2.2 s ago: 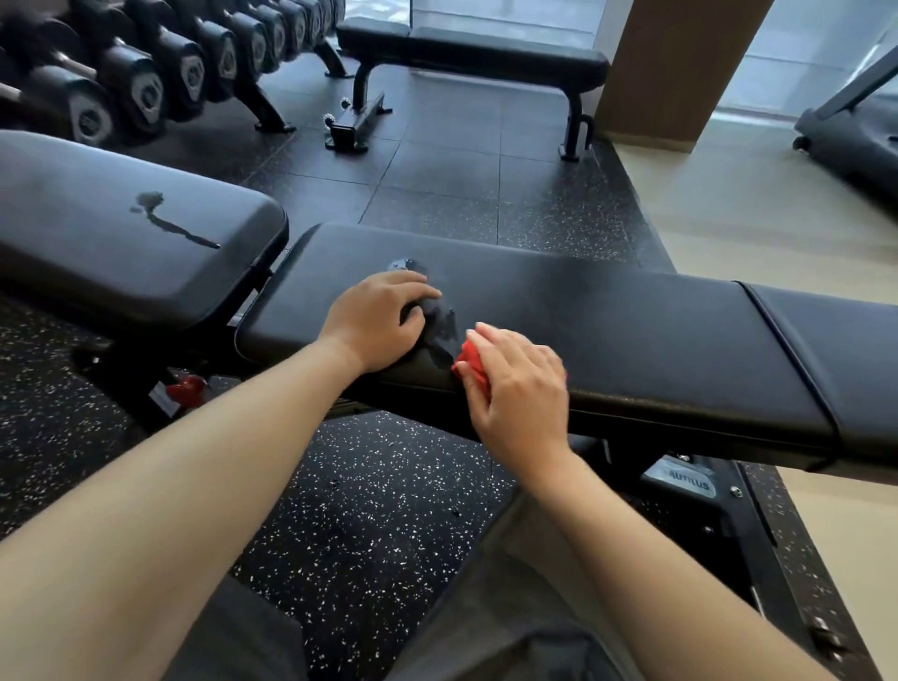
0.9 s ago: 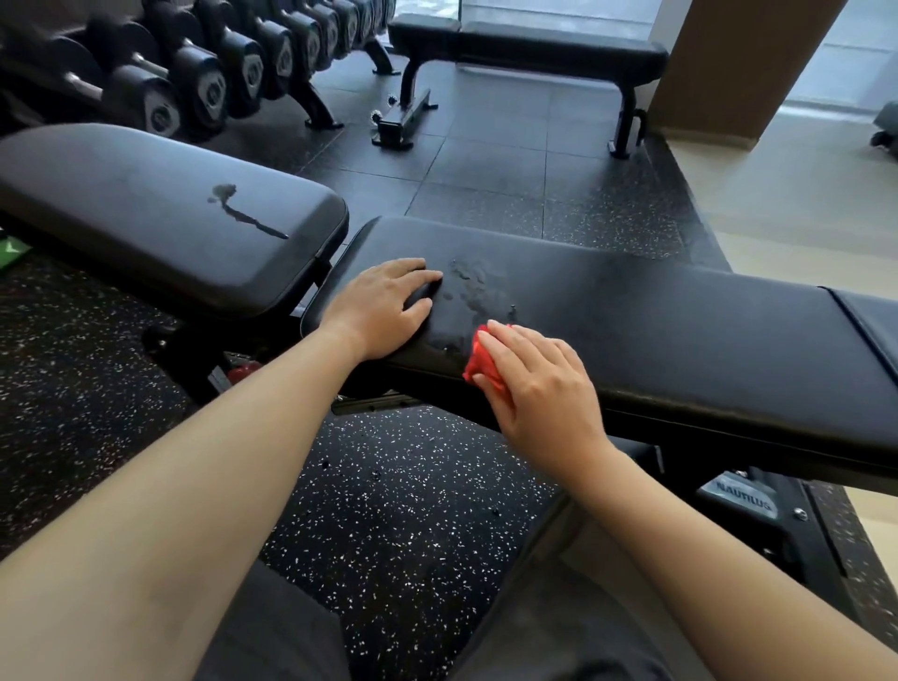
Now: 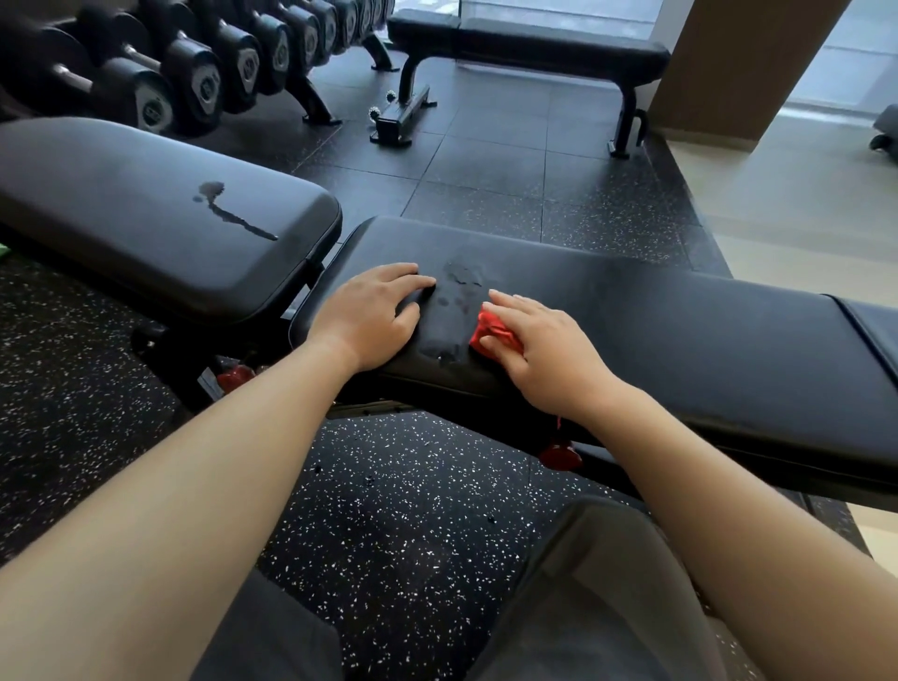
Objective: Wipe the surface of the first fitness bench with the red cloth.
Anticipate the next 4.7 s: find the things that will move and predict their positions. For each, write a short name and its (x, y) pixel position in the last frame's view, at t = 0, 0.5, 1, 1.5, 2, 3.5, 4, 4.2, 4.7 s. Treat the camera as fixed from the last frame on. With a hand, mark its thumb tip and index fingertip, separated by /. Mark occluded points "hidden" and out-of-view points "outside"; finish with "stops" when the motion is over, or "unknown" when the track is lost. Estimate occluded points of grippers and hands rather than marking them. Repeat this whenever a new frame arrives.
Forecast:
red cloth: (491, 331) (466, 254) (478, 286) (481, 226) (483, 286) (399, 362) (336, 328) (320, 325) (318, 329)
left hand: (413, 299)/(433, 274) (414, 292)/(423, 262) (417, 295)/(434, 262) (422, 290)/(435, 262) (409, 292)/(425, 275) (315, 377)/(319, 317) (247, 356)/(248, 296) (246, 361)/(229, 291) (246, 363)/(228, 292)
right hand: (481, 337)/(480, 307) (454, 253)/(453, 255) (472, 289)/(473, 277) (476, 222)/(478, 227) (476, 292)/(471, 274) (391, 366)/(391, 332) (325, 329)/(331, 306) (312, 328)/(315, 306) (307, 330)/(316, 314)

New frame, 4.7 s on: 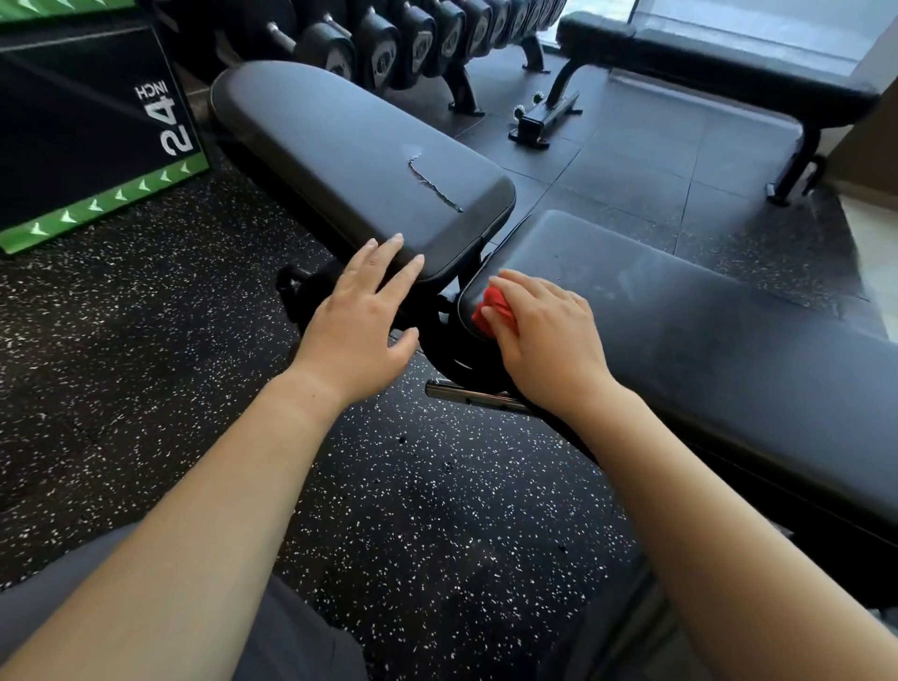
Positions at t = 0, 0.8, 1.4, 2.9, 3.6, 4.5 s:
red cloth: (492, 309) (551, 291) (644, 414) (546, 316) (545, 285) (494, 278)
left hand: (416, 324)/(419, 252) (416, 320)/(421, 256) (420, 315)/(424, 256) (468, 221)/(485, 203) (464, 227)/(482, 202) (454, 213)/(470, 184)
right hand: (487, 307)/(490, 293) (545, 284)/(540, 280) (638, 421)/(637, 377) (536, 322)/(547, 298) (538, 287)/(542, 263) (491, 278)/(485, 268)

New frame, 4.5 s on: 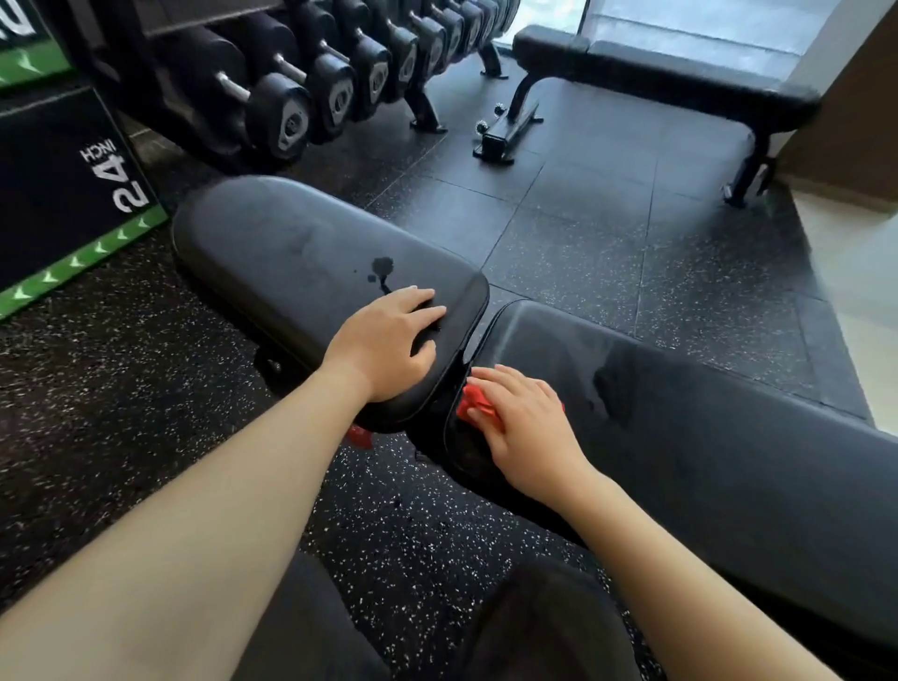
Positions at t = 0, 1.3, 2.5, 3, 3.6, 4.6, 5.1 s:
red cloth: (477, 402) (467, 405) (554, 401) (577, 348) (574, 369) (549, 323) (495, 395)
left hand: (432, 336)/(445, 300) (419, 331)/(441, 305) (438, 345)/(445, 297) (438, 343)/(446, 298) (437, 344)/(446, 300) (439, 347)/(448, 303) (392, 321)/(413, 286)
right hand: (474, 407)/(467, 387) (464, 409)/(459, 400) (550, 411)/(550, 387) (573, 349)/(574, 332) (565, 377)/(570, 352) (544, 325)/(543, 314) (479, 401)/(490, 374)

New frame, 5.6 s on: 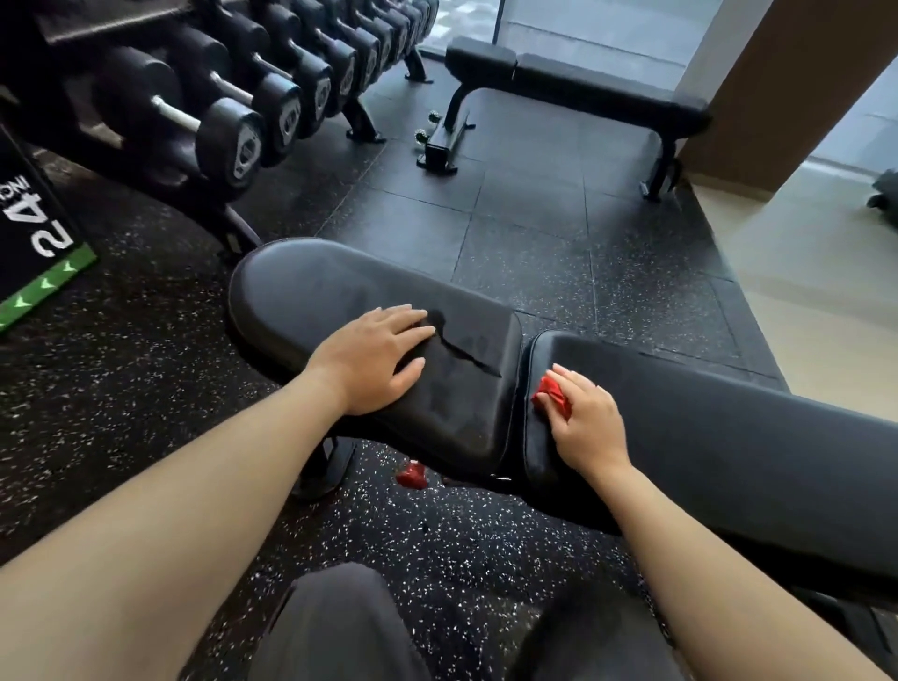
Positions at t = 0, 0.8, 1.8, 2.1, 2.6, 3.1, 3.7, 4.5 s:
red cloth: (551, 395) (458, 363) (475, 362) (491, 305) (481, 380) (468, 386) (430, 370) (439, 290)
left hand: (425, 356)/(431, 322) (372, 328)/(370, 295) (390, 331)/(398, 301) (389, 331)/(398, 302) (387, 332)/(398, 301) (388, 331)/(398, 299) (390, 332)/(397, 298) (380, 319)/(398, 300)
right hand: (540, 395)/(544, 376) (445, 368)/(445, 339) (466, 369)/(463, 345) (482, 306)/(485, 291) (471, 389)/(471, 361) (459, 393)/(454, 365) (424, 377)/(423, 352) (432, 290)/(431, 283)

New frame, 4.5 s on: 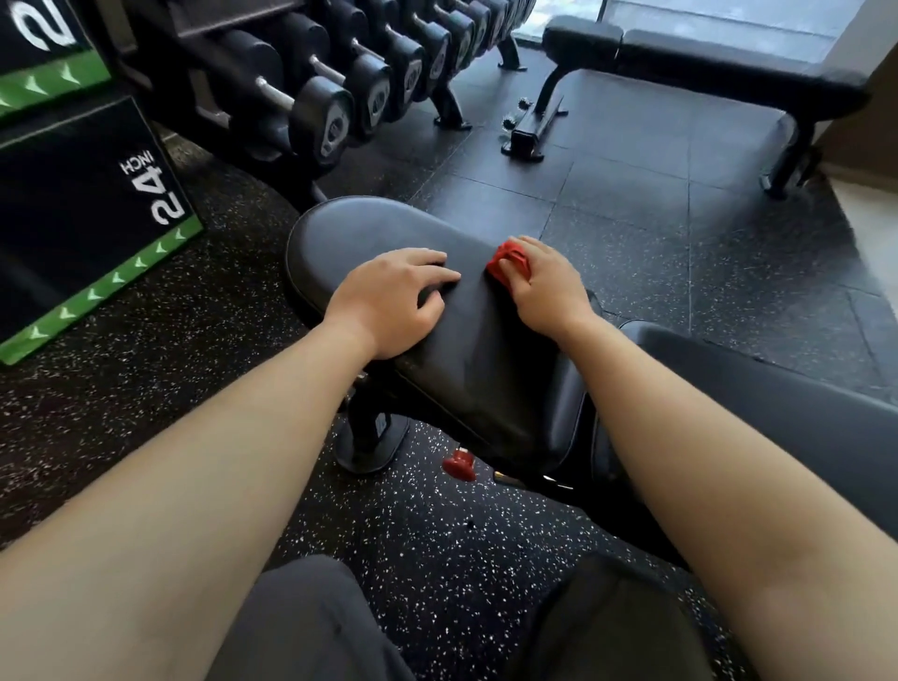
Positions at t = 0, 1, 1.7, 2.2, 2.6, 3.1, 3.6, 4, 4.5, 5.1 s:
red cloth: (508, 261) (498, 254) (465, 327) (449, 338) (437, 348) (450, 311) (460, 247) (461, 234) (424, 309) (422, 257)
left hand: (438, 284)/(460, 266) (430, 287)/(440, 258) (408, 277)/(426, 250) (403, 262)/(428, 247) (402, 262)/(429, 247) (398, 271)/(424, 250) (401, 264)/(424, 243) (397, 262)/(418, 242) (364, 251)/(385, 227) (359, 255)/(383, 229)
right hand: (500, 261)/(500, 254) (495, 253)/(492, 245) (453, 326)/(465, 299) (433, 343)/(443, 314) (426, 350)/(448, 319) (437, 314)/(449, 287) (451, 241)/(456, 234) (453, 230)/(457, 229) (410, 309)/(420, 284) (411, 260)/(422, 238)

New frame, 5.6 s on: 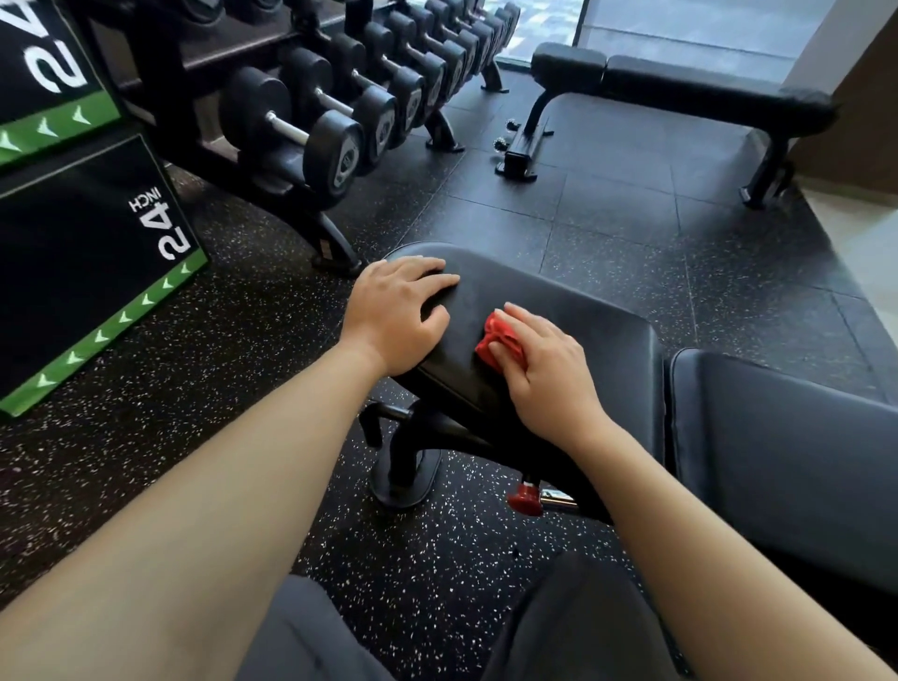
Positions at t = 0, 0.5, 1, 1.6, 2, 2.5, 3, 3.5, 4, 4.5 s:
red cloth: (500, 340) (489, 267) (492, 367) (446, 260) (457, 328) (442, 319) (411, 285) (385, 283) (372, 270) (499, 267)
left hand: (441, 306)/(453, 277) (439, 300)/(453, 276) (436, 297)/(446, 270) (397, 267)/(405, 242) (395, 270)/(405, 243) (382, 283)/(392, 252) (344, 322)/(359, 288) (348, 310)/(361, 284) (313, 298)/(328, 282) (407, 261)/(412, 246)
right hand: (493, 344)/(492, 317) (486, 267)/(485, 253) (490, 376)/(478, 341) (440, 263)/(442, 239) (448, 329)/(447, 302) (433, 325)/(432, 297) (400, 285)/(398, 264) (375, 281)/(377, 259) (362, 266)/(361, 258) (493, 265)/(493, 260)

